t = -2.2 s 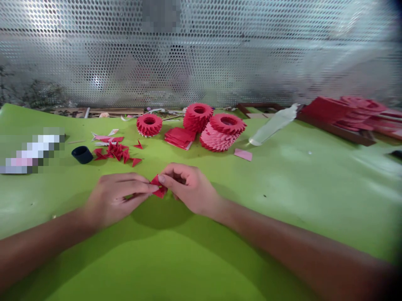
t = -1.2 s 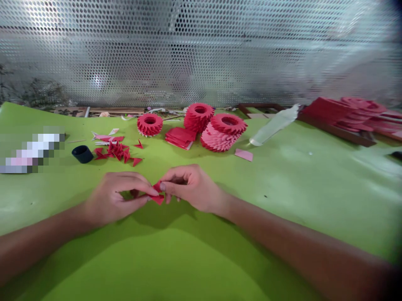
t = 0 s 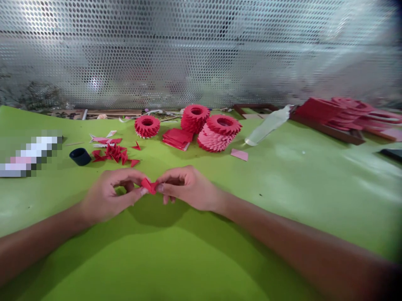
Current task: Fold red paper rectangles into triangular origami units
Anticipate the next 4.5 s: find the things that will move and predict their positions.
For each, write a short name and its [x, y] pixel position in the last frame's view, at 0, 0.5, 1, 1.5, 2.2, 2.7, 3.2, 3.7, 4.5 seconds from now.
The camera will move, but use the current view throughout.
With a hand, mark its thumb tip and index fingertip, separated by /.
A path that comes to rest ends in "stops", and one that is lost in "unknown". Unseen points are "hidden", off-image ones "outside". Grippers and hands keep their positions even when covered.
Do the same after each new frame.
red paper origami piece: [150, 186] [151, 195] [149, 182] [150, 182] [152, 184] [150, 182] [151, 184] [154, 186] [158, 188]
left hand: [147, 191]/[151, 189] [143, 194]/[154, 197] [152, 186]/[136, 201] [151, 182]/[144, 197] [151, 183]/[141, 199] [150, 183]/[144, 197] [151, 184]/[144, 199] [151, 184]/[139, 200] [152, 189]/[151, 193]
right hand: [152, 191]/[152, 192] [152, 193]/[157, 195] [153, 176]/[157, 188] [152, 186]/[157, 195] [152, 192]/[159, 197] [152, 185]/[157, 193] [152, 185]/[158, 197] [154, 190]/[164, 199] [153, 188]/[162, 199]

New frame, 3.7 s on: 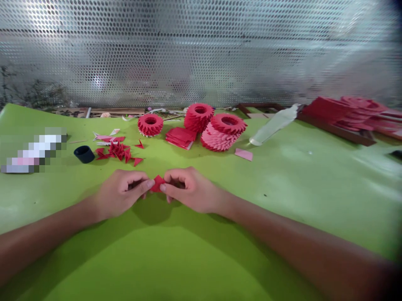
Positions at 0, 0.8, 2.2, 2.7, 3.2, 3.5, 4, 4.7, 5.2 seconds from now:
left hand: [154, 182]/[143, 198] [156, 187]/[155, 191] [155, 188]/[155, 188] [153, 184]/[151, 195] [156, 184]/[147, 199] [153, 182]/[149, 199] [154, 181]/[151, 200] [157, 185]/[154, 200] [155, 182]/[152, 198]
right hand: [157, 188]/[168, 198] [156, 187]/[165, 197] [160, 183]/[166, 196] [157, 185]/[163, 197] [156, 188]/[164, 201] [160, 193]/[157, 177] [162, 188]/[157, 191] [160, 195]/[157, 195] [157, 188]/[164, 185]

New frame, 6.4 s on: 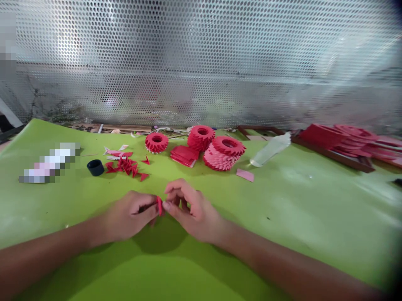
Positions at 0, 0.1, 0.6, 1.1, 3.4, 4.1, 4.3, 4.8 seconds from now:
red paper origami piece: [160, 207] [160, 207] [164, 202] [163, 205] [128, 177] stops
right hand: [163, 205]/[163, 195] [160, 210]/[163, 207] [164, 204]/[175, 218] [164, 206]/[173, 218] [162, 206]/[167, 219] [173, 181]/[171, 183] [182, 169]/[181, 155] [184, 169]/[180, 157]

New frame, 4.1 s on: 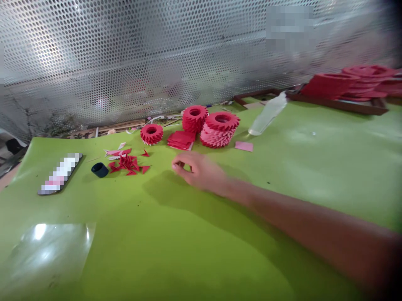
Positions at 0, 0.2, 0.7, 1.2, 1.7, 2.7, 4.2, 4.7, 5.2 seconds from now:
red paper rectangle: hidden hidden [180, 138] [178, 141] [164, 187] [158, 184] [159, 191] stops
right hand: [173, 168]/[172, 170] [181, 155]/[178, 142] [183, 155]/[178, 145] [182, 152]/[178, 149] [167, 179]/[167, 176] [165, 185]/[160, 183] [165, 188]/[162, 188] stops

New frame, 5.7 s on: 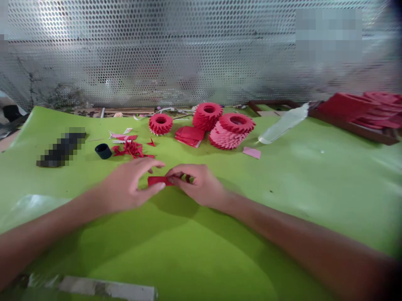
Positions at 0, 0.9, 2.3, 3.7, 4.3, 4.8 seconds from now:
red paper rectangle: [161, 181] [166, 174] [171, 176] [171, 167] [166, 165] [169, 167]
left hand: [162, 181]/[162, 165] [162, 173]/[164, 171] [165, 174]/[168, 175] [163, 170]/[160, 162] [163, 169]/[160, 176] [161, 162]/[161, 178]
right hand: [170, 179]/[164, 180] [170, 173]/[164, 170] [164, 182]/[172, 187] [169, 170]/[175, 176] [172, 171]/[177, 178] [172, 172]/[172, 174]

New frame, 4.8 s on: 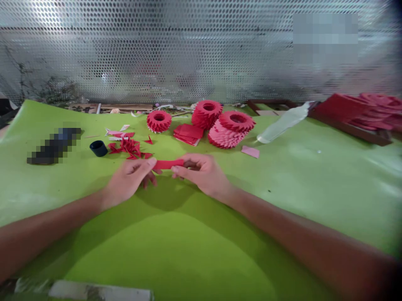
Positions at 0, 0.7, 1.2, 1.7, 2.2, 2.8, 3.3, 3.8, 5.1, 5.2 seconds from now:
red paper rectangle: [167, 165] [168, 179] [163, 189] [160, 188] [163, 185] [165, 184] [166, 183] [165, 180] [166, 175] [165, 175]
left hand: [159, 160]/[158, 177] [159, 171]/[157, 184] [164, 177]/[158, 184] [164, 179]/[160, 187] [161, 180]/[160, 187] [160, 185]/[161, 191] [163, 182]/[165, 186] [160, 178]/[165, 182] [159, 175]/[158, 182] [159, 175]/[157, 182]
right hand: [170, 171]/[170, 172] [175, 179]/[167, 180] [168, 192]/[157, 193] [165, 192]/[159, 192] [167, 184]/[167, 188] [167, 183]/[168, 183] [167, 181]/[168, 183] [168, 179]/[167, 181] [169, 171]/[165, 176] [169, 170]/[167, 175]

